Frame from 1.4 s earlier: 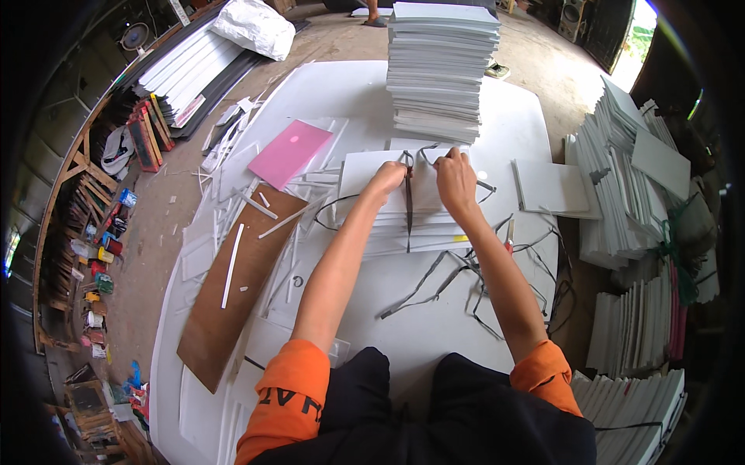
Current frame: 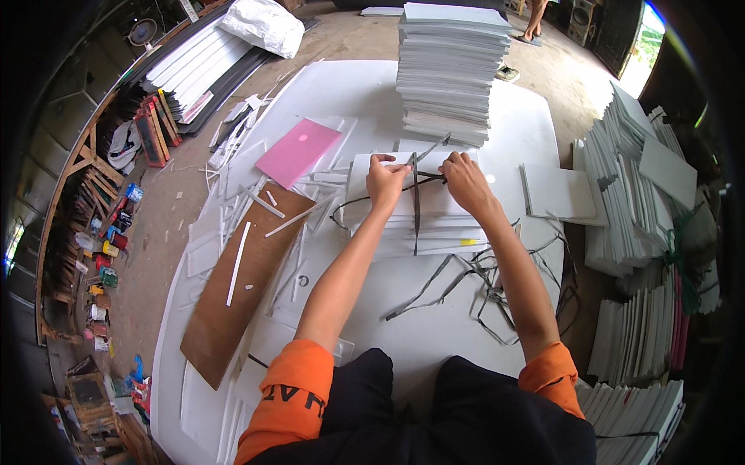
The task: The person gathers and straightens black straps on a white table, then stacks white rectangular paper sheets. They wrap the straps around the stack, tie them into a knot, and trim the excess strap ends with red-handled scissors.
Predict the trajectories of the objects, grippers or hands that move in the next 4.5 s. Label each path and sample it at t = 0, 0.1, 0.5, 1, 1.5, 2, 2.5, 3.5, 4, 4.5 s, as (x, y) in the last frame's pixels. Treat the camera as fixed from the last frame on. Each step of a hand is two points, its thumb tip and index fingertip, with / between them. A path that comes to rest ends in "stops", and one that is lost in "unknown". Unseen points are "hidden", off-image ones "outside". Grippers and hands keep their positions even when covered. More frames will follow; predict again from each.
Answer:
left hand: (408, 168)/(393, 162) (403, 164)/(392, 163) (404, 163)/(393, 164) (404, 170)/(391, 174) (389, 160)/(383, 160) (371, 152)/(355, 155) (370, 128)/(353, 126) (380, 172)/(365, 170) (411, 144)/(408, 145) (416, 168)/(406, 158)
right hand: (446, 172)/(444, 169) (459, 161)/(462, 162) (458, 133)/(458, 153) (435, 130)/(436, 147) (442, 133)/(440, 150) (441, 147)/(439, 142) (429, 157)/(431, 157) (422, 165)/(424, 161) stops

